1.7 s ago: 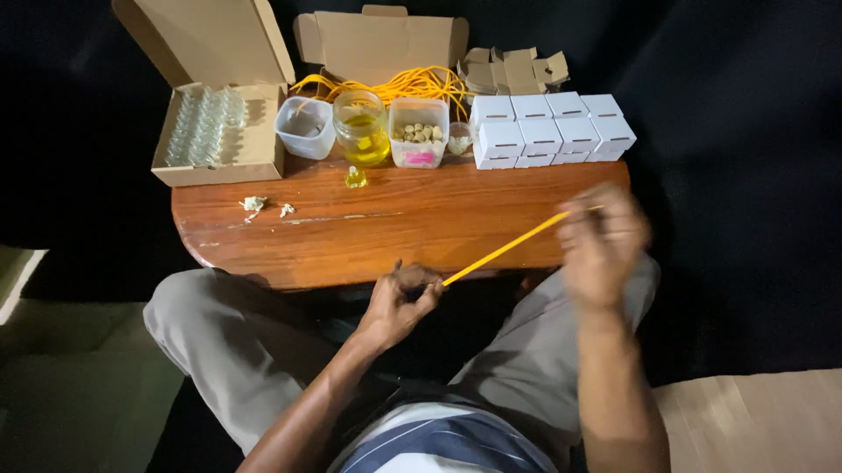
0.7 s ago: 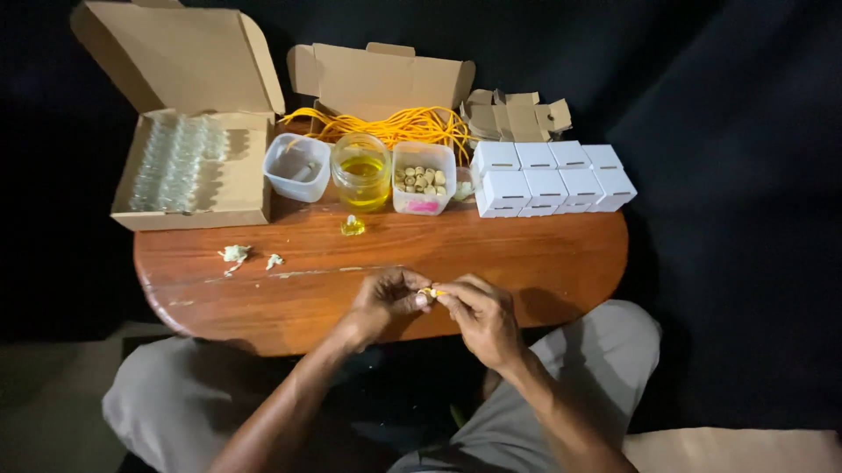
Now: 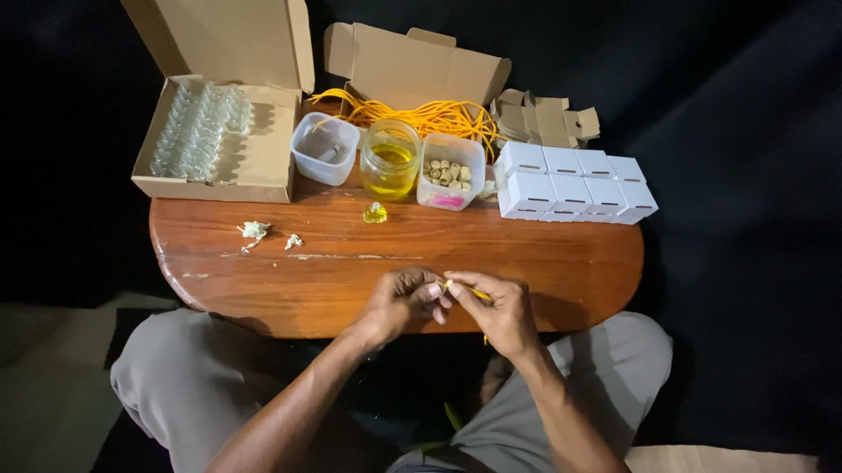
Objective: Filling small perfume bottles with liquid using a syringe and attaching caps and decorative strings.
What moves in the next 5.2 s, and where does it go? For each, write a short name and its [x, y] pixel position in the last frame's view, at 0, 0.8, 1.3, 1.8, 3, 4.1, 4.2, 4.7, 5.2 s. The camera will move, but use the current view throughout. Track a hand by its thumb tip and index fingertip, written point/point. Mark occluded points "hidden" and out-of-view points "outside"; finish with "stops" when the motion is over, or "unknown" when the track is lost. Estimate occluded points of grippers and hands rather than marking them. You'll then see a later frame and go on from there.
wooden cap with orange string: [445, 285] [444, 285] [446, 286] [443, 277] [447, 255] [444, 251] [441, 255] [443, 253] [438, 261]
small filled glass perfume bottle: [375, 214] [375, 214] [375, 214] [375, 214] [375, 214] [425, 264] stops
left hand: [439, 286]/[447, 288] [429, 276]/[434, 274] [437, 282]/[444, 281] [432, 276]/[434, 274] [390, 234]/[360, 210] [435, 272]/[433, 256] stops
right hand: [453, 291]/[445, 282] [430, 291]/[440, 281] [446, 278]/[447, 287] [439, 285]/[437, 285] [445, 265]/[439, 250] [449, 251]/[435, 242] [447, 252]/[433, 245] [438, 264]/[431, 235] [434, 266]/[445, 268]

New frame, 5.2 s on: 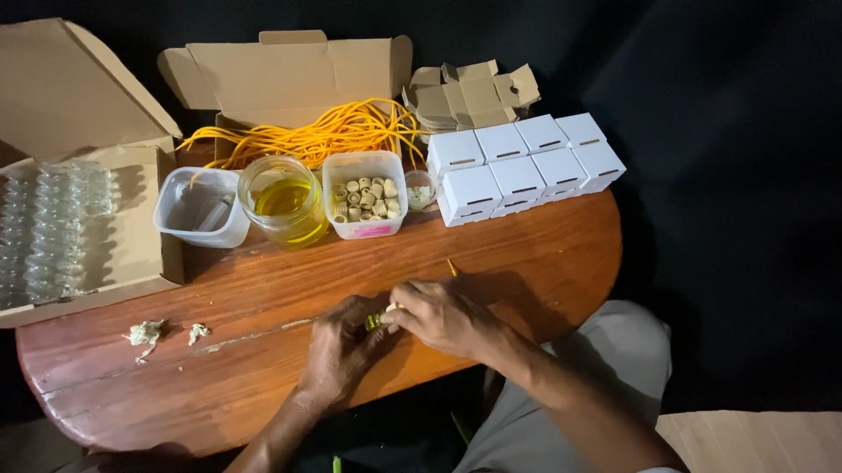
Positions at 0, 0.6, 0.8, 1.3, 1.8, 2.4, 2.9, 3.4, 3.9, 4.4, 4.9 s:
wooden cap with orange string: [393, 309] [393, 308] [394, 309] [394, 312] [389, 307] [328, 254] [307, 244] stops
small filled glass perfume bottle: [375, 321] [374, 319] [373, 321] [373, 322] [372, 321] [311, 267] [305, 258] stops
flat brown and white box blank: [472, 97] [472, 97] [472, 97] [472, 97] [472, 97] [472, 97] [472, 97] [474, 91] [479, 70] [486, 74] [509, 35]
left hand: [396, 330]/[388, 313] [391, 329]/[388, 309] [393, 325]/[391, 309] [391, 329]/[391, 308] [387, 328]/[388, 306] [325, 273]/[312, 263] [310, 265]/[300, 252] [309, 264]/[299, 250] [309, 267]/[299, 251] [313, 268]/[296, 247] [313, 284]/[287, 242]
right hand: [390, 316]/[403, 315] [386, 326]/[380, 300] [385, 324]/[392, 308] [393, 316]/[388, 308] [383, 312]/[397, 315] [474, 229]/[470, 238] [545, 95]/[558, 71] [529, 102]/[540, 85] [537, 53]/[545, 51] [537, 67]/[548, 53] [564, 47]/[574, 28]

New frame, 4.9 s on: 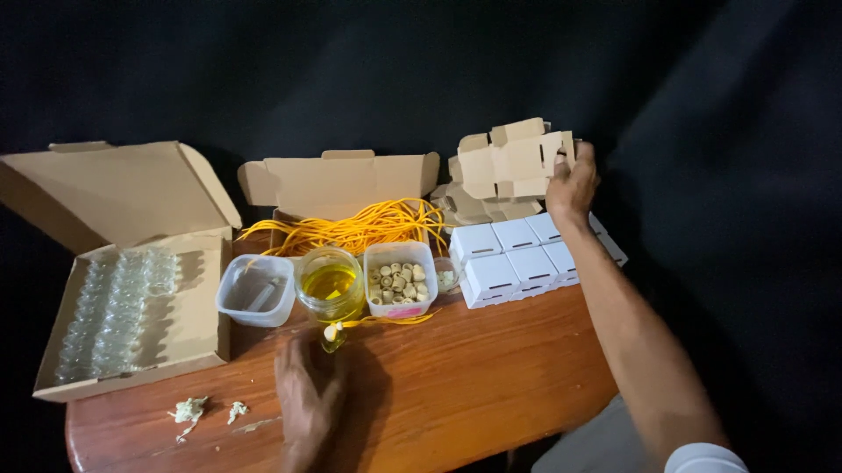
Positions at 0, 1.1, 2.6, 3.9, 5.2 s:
flat brown and white box blank: [513, 160] [486, 182] [445, 419] [451, 454] outside
left hand: [339, 371]/[318, 331] [343, 373]/[316, 330] [393, 440]/[381, 413] [392, 468]/[383, 463] outside
right hand: [560, 162]/[566, 147] [494, 197]/[505, 187] [490, 400]/[511, 362] [475, 428]/[469, 395] outside/[467, 457]

